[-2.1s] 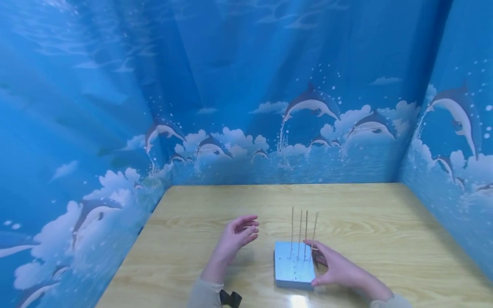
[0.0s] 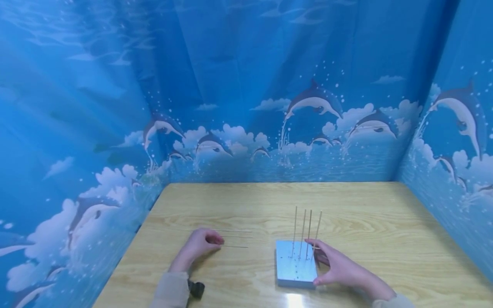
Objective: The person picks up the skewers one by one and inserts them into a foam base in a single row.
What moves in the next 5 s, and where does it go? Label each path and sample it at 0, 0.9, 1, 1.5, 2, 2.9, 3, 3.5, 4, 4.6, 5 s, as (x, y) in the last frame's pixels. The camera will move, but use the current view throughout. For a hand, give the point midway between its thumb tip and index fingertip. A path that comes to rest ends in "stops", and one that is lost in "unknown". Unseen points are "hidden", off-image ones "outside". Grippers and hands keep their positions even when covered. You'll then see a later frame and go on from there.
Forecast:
thin wooden skewer: (230, 246) (229, 241) (230, 237) (240, 225) (261, 228) (284, 231) (284, 230) (285, 232) (284, 231) (289, 233) (288, 233)
left hand: (221, 245) (223, 239) (224, 235) (237, 225) (261, 227) (285, 227) (285, 227) (286, 229) (286, 228) (289, 231) (288, 232)

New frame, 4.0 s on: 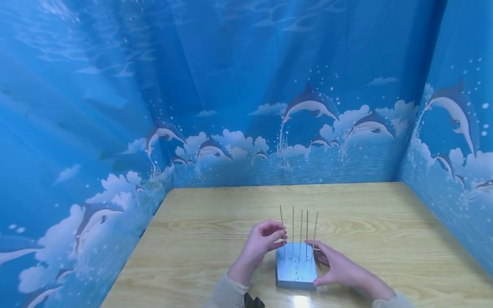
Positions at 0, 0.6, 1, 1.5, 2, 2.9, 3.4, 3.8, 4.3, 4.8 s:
left hand: (285, 229) (287, 231) (287, 233) (287, 235) (263, 226) (228, 238) stops

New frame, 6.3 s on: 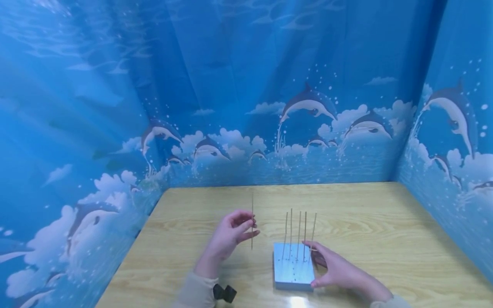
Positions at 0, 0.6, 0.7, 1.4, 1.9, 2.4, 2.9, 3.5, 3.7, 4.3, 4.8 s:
thin wooden skewer: (253, 221) (272, 228) (273, 229) (278, 234) stops
left hand: (254, 220) (273, 229) (275, 230) (280, 234) (281, 235) (282, 236) (281, 236) (281, 238) (281, 236) (260, 225) (221, 217)

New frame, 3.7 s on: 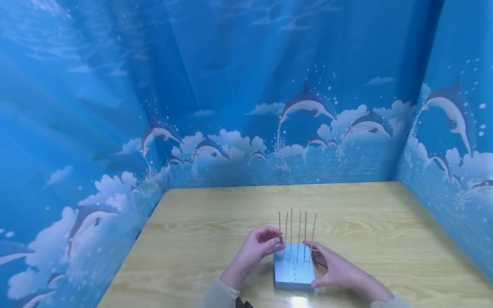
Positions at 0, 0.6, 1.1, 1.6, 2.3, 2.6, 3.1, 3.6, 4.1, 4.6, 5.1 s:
thin wooden skewer: (233, 235) (233, 235) (233, 235) (233, 235) (233, 235) (233, 235) (233, 235) (231, 236) (224, 221) (225, 214) (239, 214)
left hand: (281, 237) (260, 226) (221, 217) (215, 218) (216, 219) (218, 225) (221, 233) (222, 232) (221, 221) (225, 213) (240, 217)

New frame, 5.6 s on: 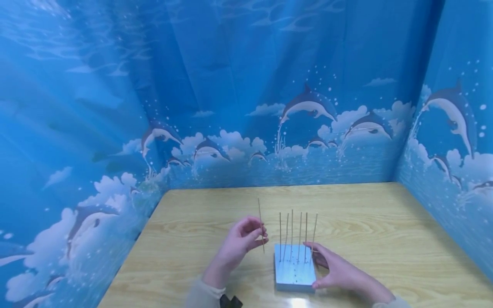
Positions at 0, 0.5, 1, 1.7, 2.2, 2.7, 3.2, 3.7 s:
thin wooden skewer: (261, 226) (271, 229) (274, 233) stops
left hand: (263, 228) (273, 232) (275, 234) (276, 236) stops

